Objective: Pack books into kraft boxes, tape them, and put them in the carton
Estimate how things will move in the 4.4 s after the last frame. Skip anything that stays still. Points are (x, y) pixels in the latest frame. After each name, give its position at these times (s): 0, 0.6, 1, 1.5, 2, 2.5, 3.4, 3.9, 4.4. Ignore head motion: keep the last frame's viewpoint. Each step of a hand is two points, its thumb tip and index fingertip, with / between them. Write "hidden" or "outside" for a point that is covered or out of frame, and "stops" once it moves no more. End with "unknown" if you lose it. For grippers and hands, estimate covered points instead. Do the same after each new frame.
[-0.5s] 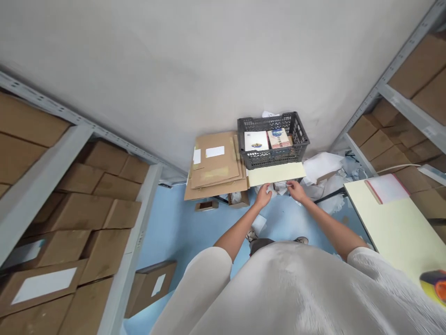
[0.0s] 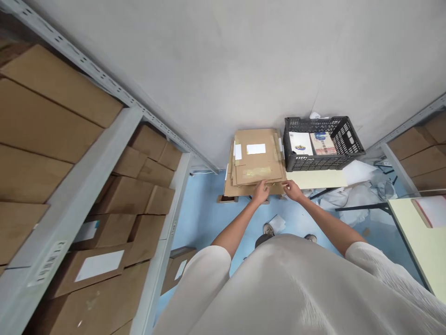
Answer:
flattened kraft box with white labels: (256, 158) (256, 157) (254, 159) (251, 158) (255, 148) (328, 155) outside outside outside
left hand: (267, 189)/(269, 180) (248, 188)/(245, 177) (238, 187)/(243, 177) (236, 185)/(243, 175) (241, 179)/(248, 162) (299, 185)/(314, 171) (425, 242)/(445, 250) (440, 222)/outside (421, 213)/(432, 216)
right hand: (285, 187)/(281, 185) (273, 184)/(272, 177) (268, 187)/(264, 177) (261, 180)/(254, 172) (269, 169)/(259, 159) (335, 187)/(327, 172) outside outside (436, 237)/(437, 236)

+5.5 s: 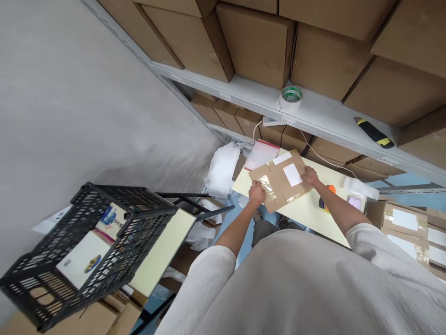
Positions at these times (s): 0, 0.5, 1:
left hand: (262, 190)/(262, 185) (261, 189)/(259, 186) (256, 178)/(252, 172)

